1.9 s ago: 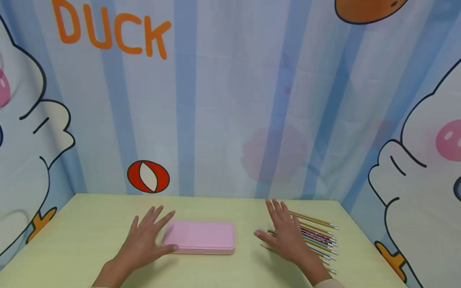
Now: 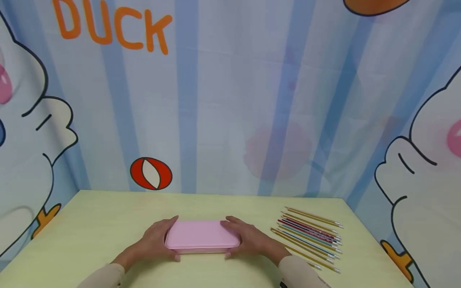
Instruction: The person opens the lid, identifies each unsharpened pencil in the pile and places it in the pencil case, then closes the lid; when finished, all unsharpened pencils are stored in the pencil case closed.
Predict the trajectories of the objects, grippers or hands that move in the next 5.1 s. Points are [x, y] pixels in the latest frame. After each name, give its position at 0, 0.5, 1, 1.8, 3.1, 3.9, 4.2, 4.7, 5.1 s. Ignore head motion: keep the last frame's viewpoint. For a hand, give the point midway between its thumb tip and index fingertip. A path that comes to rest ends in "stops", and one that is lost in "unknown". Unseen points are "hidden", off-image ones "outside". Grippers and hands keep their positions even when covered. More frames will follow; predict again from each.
pink pencil case: [202, 237] [203, 237] [202, 237] [201, 237] [202, 238] [203, 237] [203, 234] [204, 230] [204, 227]
right hand: [222, 230] [223, 230] [221, 230] [219, 232] [221, 224] [224, 211] [227, 203] stops

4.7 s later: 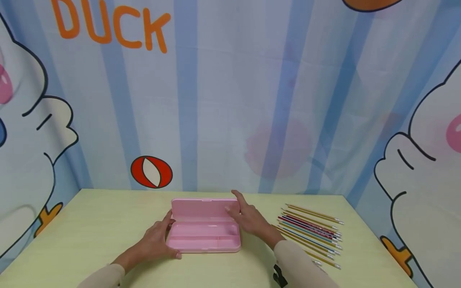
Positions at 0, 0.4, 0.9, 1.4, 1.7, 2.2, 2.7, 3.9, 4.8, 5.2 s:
right hand: [228, 195] [229, 197] [230, 195] [230, 195] [232, 194] [241, 193] [259, 194] [303, 203] [314, 207] [314, 209]

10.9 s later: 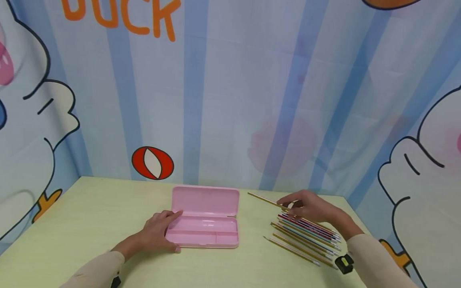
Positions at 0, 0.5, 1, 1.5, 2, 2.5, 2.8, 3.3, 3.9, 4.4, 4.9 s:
yellow unsharpened pencil: [275, 204] [247, 208] [225, 212] [214, 221] [205, 224] [203, 222] [202, 224] stops
right hand: [278, 203] [253, 206] [232, 210] [221, 215] [212, 218] [208, 217] [208, 218] [213, 215] [244, 207] [273, 206] [290, 208]

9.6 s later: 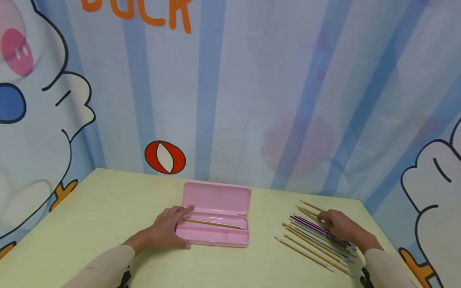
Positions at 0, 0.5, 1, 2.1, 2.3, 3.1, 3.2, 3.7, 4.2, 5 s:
yellow unsharpened pencil: [324, 222] [325, 221] [323, 218] [299, 221] [288, 221] [248, 221] [243, 220] [224, 221] [214, 224] [213, 222]
right hand: [311, 217] [315, 216] [313, 214] [287, 214] [278, 214] [242, 214] [238, 214] [218, 215] [212, 217] [210, 217]

